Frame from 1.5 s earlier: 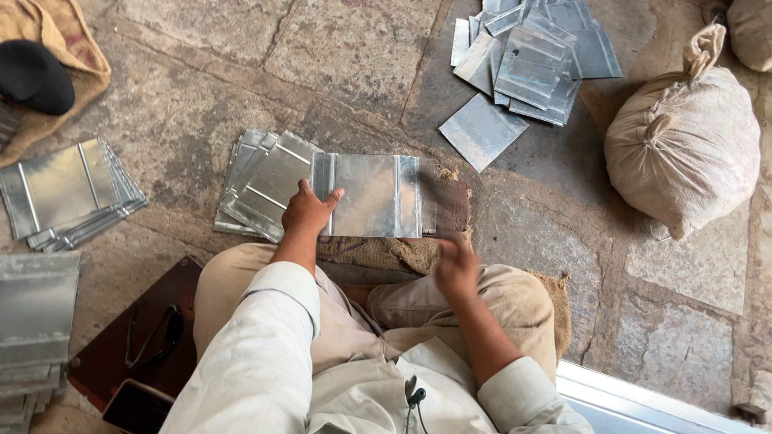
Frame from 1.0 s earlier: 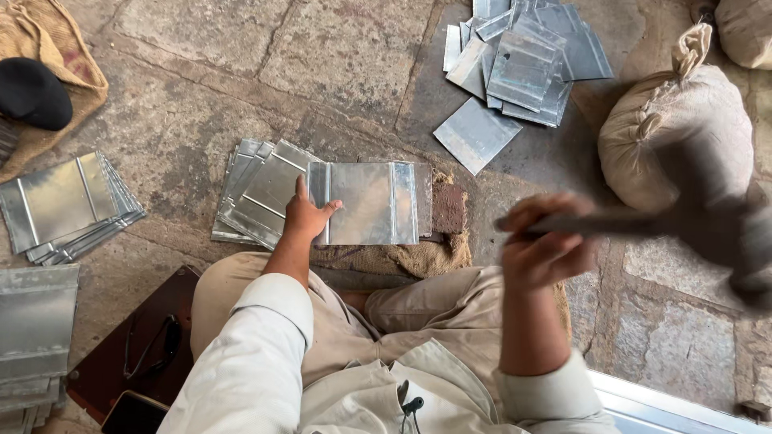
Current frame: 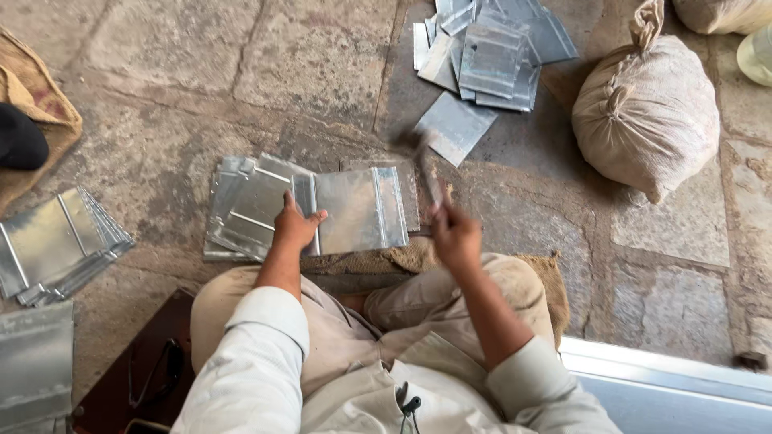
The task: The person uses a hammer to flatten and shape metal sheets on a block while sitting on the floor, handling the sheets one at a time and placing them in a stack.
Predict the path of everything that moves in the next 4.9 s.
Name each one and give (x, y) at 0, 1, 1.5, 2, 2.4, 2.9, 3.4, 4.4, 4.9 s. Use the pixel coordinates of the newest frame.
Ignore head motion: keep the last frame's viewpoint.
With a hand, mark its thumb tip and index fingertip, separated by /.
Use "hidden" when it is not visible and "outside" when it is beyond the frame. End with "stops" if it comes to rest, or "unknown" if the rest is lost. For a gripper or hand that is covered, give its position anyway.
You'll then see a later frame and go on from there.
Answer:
hammer: (429, 176) (586, 174) (531, 93) (419, 173) (474, 184) (543, 111) (419, 112) (396, 183) (401, 183)
right hand: (436, 210)/(434, 206) (524, 212)/(506, 189) (512, 168)/(498, 159) (434, 207)/(434, 202) (469, 209)/(451, 208) (506, 173)/(490, 155) (435, 162)/(436, 160) (410, 204)/(413, 200) (411, 211)/(411, 212)

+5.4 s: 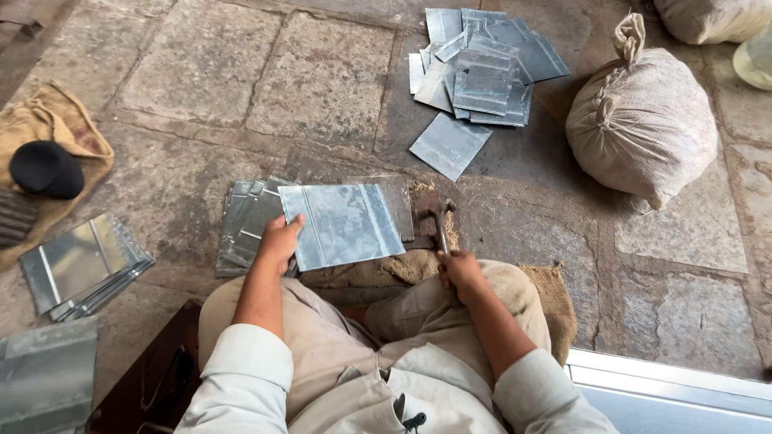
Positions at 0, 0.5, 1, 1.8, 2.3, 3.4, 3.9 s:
ridged metal sheet: (341, 225) (322, 218) (368, 223) (361, 226) (352, 225) (338, 212) (340, 214)
hammer: (442, 235) (438, 238) (443, 241) (439, 243) (446, 232) (449, 201) (430, 230)
left hand: (302, 216)/(307, 218) (302, 204)/(303, 207) (413, 205)/(394, 181) (315, 230)/(297, 227) (316, 230)/(302, 232) (315, 222)/(291, 229) (317, 222)/(292, 230)

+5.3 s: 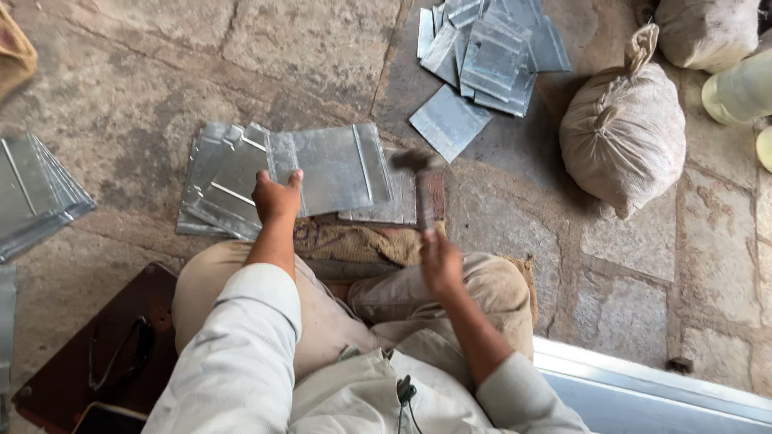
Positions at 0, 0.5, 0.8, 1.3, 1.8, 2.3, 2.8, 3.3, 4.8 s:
ridged metal sheet: (329, 169) (331, 170) (331, 173) (330, 172) (330, 174) (332, 176) (332, 180) (332, 177) (335, 185)
hammer: (425, 195) (412, 209) (448, 167) (398, 211) (468, 220) (637, 239) (454, 162) (391, 209) (456, 151)
right hand: (430, 229)/(424, 245) (422, 236)/(420, 254) (445, 221)/(442, 224) (411, 242)/(414, 250) (433, 237)/(430, 237) (527, 238)/(511, 219) (454, 211)/(447, 219) (408, 237)/(410, 246) (455, 204)/(449, 218)

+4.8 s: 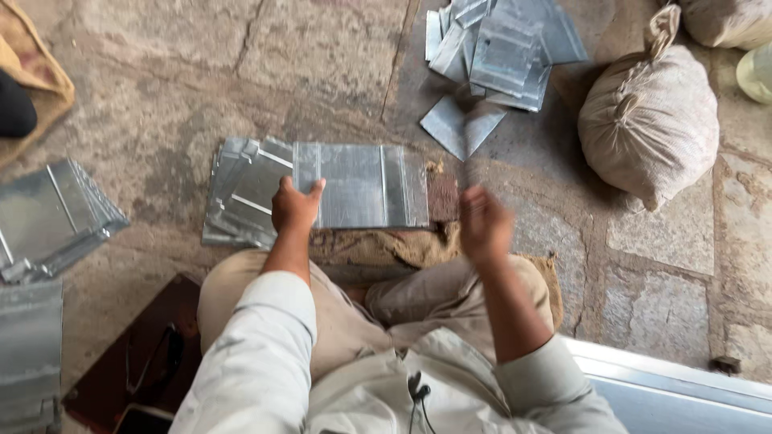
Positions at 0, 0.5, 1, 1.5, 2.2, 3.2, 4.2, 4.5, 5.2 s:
ridged metal sheet: (351, 186) (349, 182) (353, 186) (354, 193) (354, 196) stops
hammer: (466, 142) (403, 201) (520, 216) (599, 153) (634, 169) (415, 199) (674, 163) (417, 195) (418, 197)
left hand: (324, 181)/(293, 182) (322, 178)/(291, 180) (325, 184)/(290, 183) (324, 181)/(295, 178) (323, 180)/(295, 173) (324, 182)/(293, 176) (322, 184)/(290, 173) (324, 183)/(287, 163) (322, 183)/(288, 164)
right hand: (468, 196)/(464, 210) (419, 227)/(424, 238) (471, 223)/(461, 214) (527, 209)/(503, 205) (540, 218)/(508, 208) (435, 220)/(429, 236) (566, 204)/(542, 202) (430, 223)/(435, 231) (434, 218)/(428, 229)

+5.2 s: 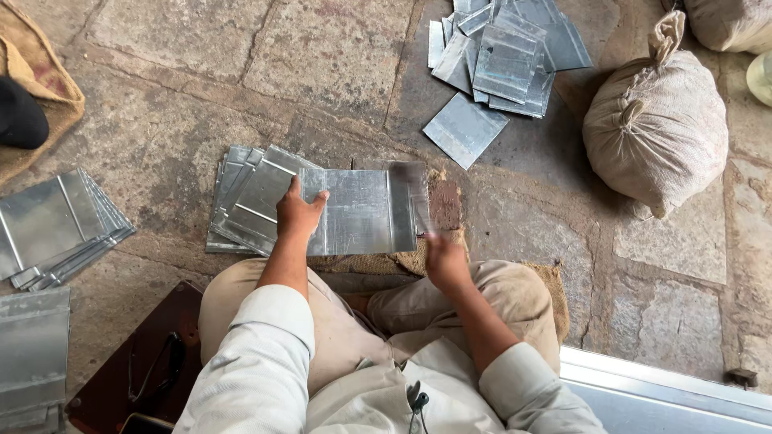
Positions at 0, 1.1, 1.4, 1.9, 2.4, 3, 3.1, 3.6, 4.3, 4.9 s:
ridged metal sheet: (356, 211) (357, 214) (357, 214) (358, 214) (357, 210) (355, 213) (354, 206) (356, 201) (343, 201) (347, 201)
hammer: (420, 207) (591, 144) (408, 202) (590, 210) (491, 103) (443, 149) (483, 103) (416, 198) (464, 191) (429, 190)
left hand: (327, 195)/(294, 177) (328, 195)/(294, 178) (327, 195)/(295, 179) (328, 195)/(297, 178) (327, 194)/(296, 177) (322, 192)/(293, 180) (321, 191)/(293, 179) (315, 188)/(295, 187) (305, 188)/(292, 174) (307, 192)/(303, 167)
right hand: (436, 228)/(431, 239) (524, 208)/(502, 199) (428, 221)/(431, 229) (510, 221)/(485, 211) (482, 186)/(469, 193) (449, 197)/(443, 204) (474, 187)/(465, 188) (437, 239)/(438, 240) (464, 229)/(462, 238) (439, 224)/(439, 227)

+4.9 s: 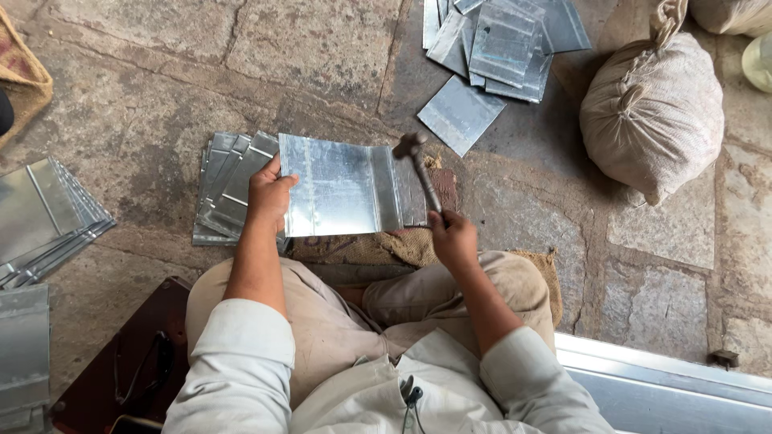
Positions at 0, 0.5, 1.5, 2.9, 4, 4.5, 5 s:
ridged metal sheet: (339, 187) (339, 187) (337, 184) (336, 178) stops
hammer: (423, 176) (450, 177) (475, 112) (508, 125) (471, 138) (450, 156) (422, 183)
right hand: (433, 212)/(433, 215) (447, 214)/(444, 215) (474, 180)/(475, 176) (479, 190)/(474, 192) (472, 199)/(469, 199) (454, 202)/(456, 203) (432, 221)/(433, 229)

